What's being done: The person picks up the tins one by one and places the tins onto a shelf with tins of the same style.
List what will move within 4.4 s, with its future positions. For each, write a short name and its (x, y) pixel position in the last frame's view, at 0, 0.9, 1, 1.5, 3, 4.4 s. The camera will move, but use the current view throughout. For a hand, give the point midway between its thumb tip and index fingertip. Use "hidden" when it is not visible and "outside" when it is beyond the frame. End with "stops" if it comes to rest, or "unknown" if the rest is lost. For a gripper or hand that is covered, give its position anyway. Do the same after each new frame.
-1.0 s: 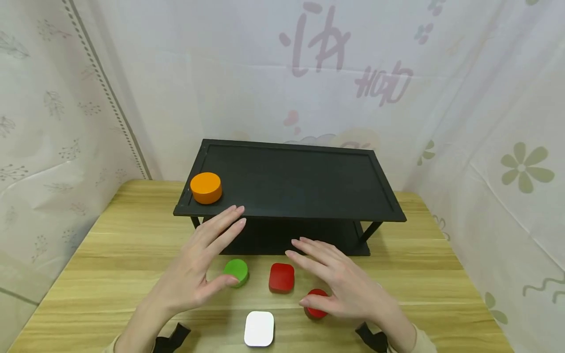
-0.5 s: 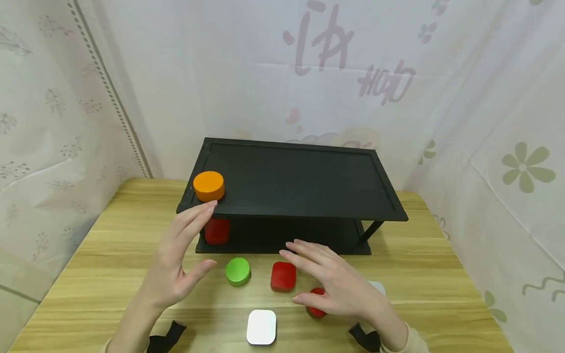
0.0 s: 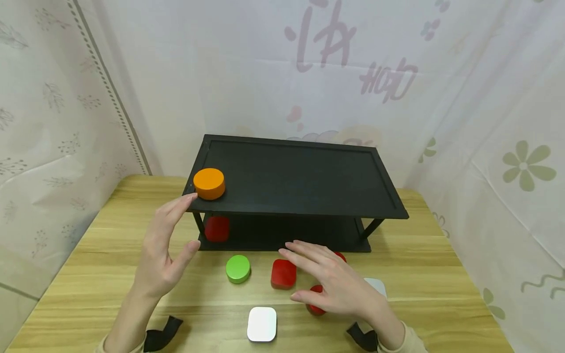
left hand: (187, 220) (166, 190) (164, 189) (167, 188) (173, 195) (174, 194)

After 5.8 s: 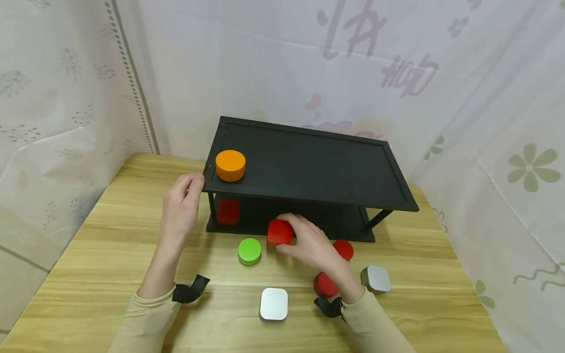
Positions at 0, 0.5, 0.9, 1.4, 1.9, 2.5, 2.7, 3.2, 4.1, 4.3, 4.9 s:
red square tin: (280, 232) (279, 224) (278, 218) (277, 215) stops
right hand: (270, 234) (270, 225) (268, 219) (267, 215) (266, 214) (265, 214) (265, 214) (265, 215) (269, 210) (270, 215) (274, 238)

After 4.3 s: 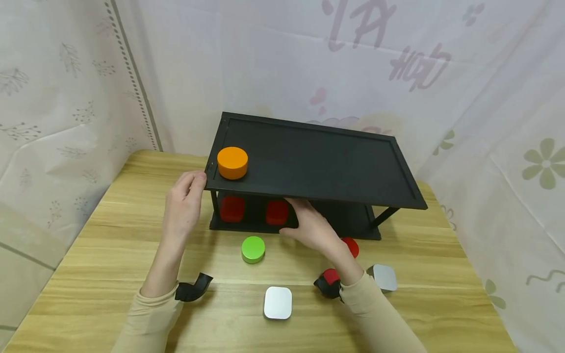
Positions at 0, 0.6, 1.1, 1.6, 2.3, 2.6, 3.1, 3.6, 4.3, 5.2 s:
silver square tin: (277, 303) (277, 303) (277, 303) (277, 303) (277, 303) (277, 303) (278, 302) (277, 300) (290, 280) (315, 231)
right hand: (273, 213) (278, 237) (275, 259) (271, 278) (268, 299) (268, 305) (267, 307) (268, 305) (283, 284) (308, 235)

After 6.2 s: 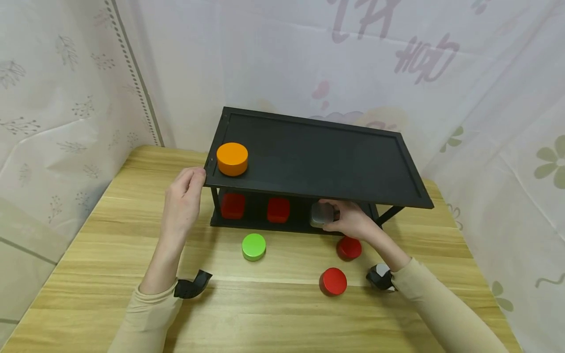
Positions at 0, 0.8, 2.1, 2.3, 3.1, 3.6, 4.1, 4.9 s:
right hand: (315, 214) (313, 214) (312, 212) (312, 212) (319, 211) (329, 212) (349, 223) (379, 248)

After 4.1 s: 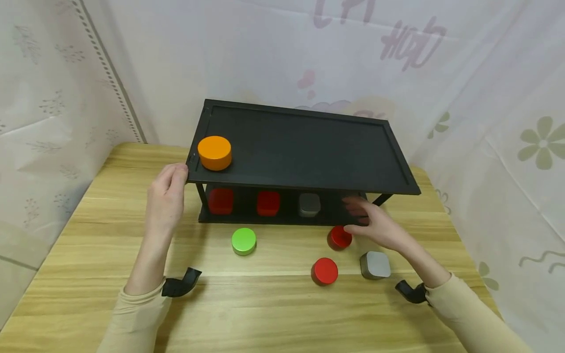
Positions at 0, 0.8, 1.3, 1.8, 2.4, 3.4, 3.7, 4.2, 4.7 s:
silver square tin: (375, 266) (375, 266) (375, 266) (377, 265) (377, 264) (370, 230) (366, 220) (361, 212) (355, 209)
right hand: (337, 214) (368, 238) (372, 256) (372, 265) (373, 265) (366, 232) (362, 221) (355, 212) (350, 208)

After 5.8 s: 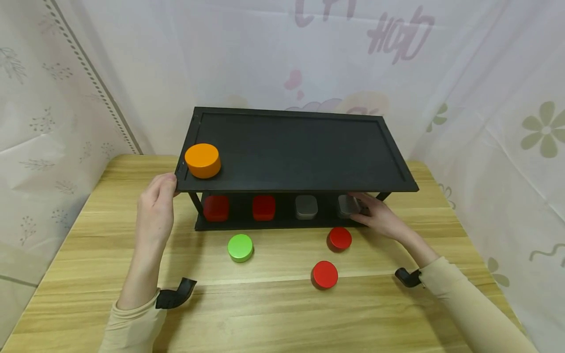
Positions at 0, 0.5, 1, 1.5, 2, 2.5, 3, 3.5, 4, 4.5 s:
right hand: (344, 205) (344, 204) (350, 207) (351, 220) (328, 239) (304, 247) (275, 247) (244, 242) (233, 242) (229, 246)

